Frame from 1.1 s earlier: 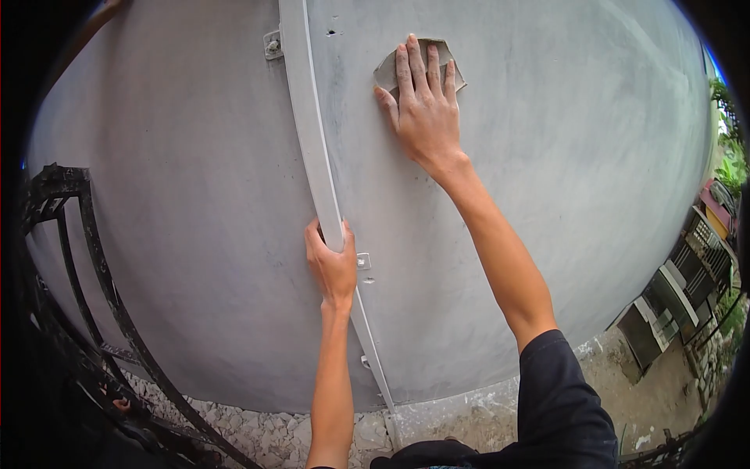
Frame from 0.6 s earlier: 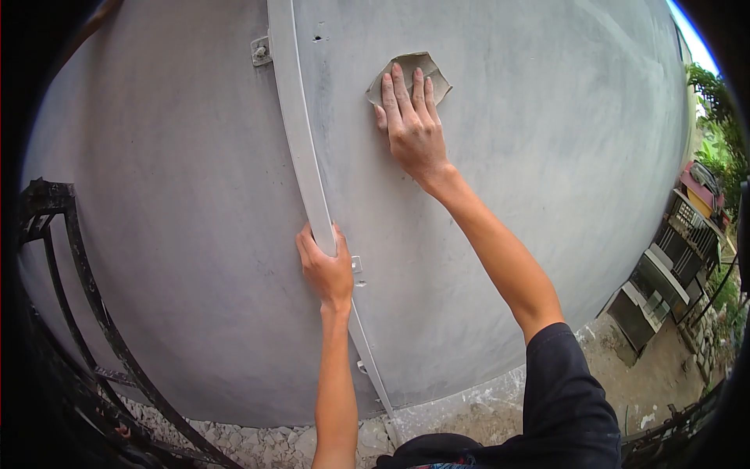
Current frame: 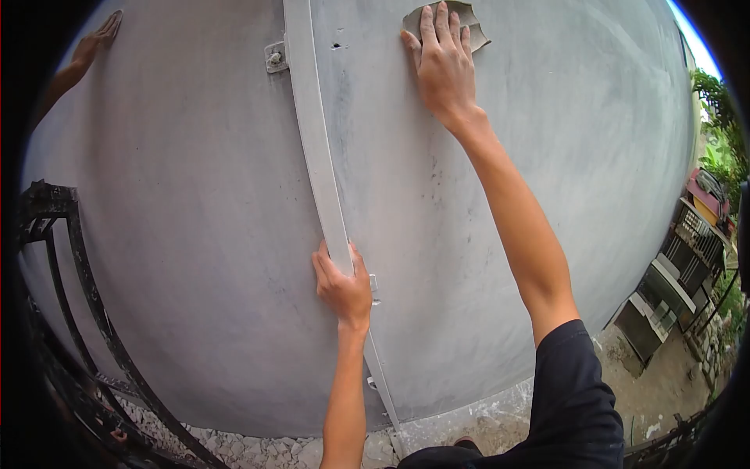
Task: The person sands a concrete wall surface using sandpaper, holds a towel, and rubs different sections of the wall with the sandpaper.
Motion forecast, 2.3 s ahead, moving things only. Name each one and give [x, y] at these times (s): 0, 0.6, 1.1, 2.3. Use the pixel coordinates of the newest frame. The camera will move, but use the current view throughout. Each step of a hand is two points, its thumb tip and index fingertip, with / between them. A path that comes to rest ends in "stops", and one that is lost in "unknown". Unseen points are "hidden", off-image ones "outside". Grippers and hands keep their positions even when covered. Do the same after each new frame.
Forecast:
gray sandpaper sheet: [445, 32] [445, 84] [441, 33] [433, 72]
right hand: [404, 35]/[429, 9] [415, 113]/[420, 80] [399, 45]/[417, 7] [399, 89]/[410, 52]

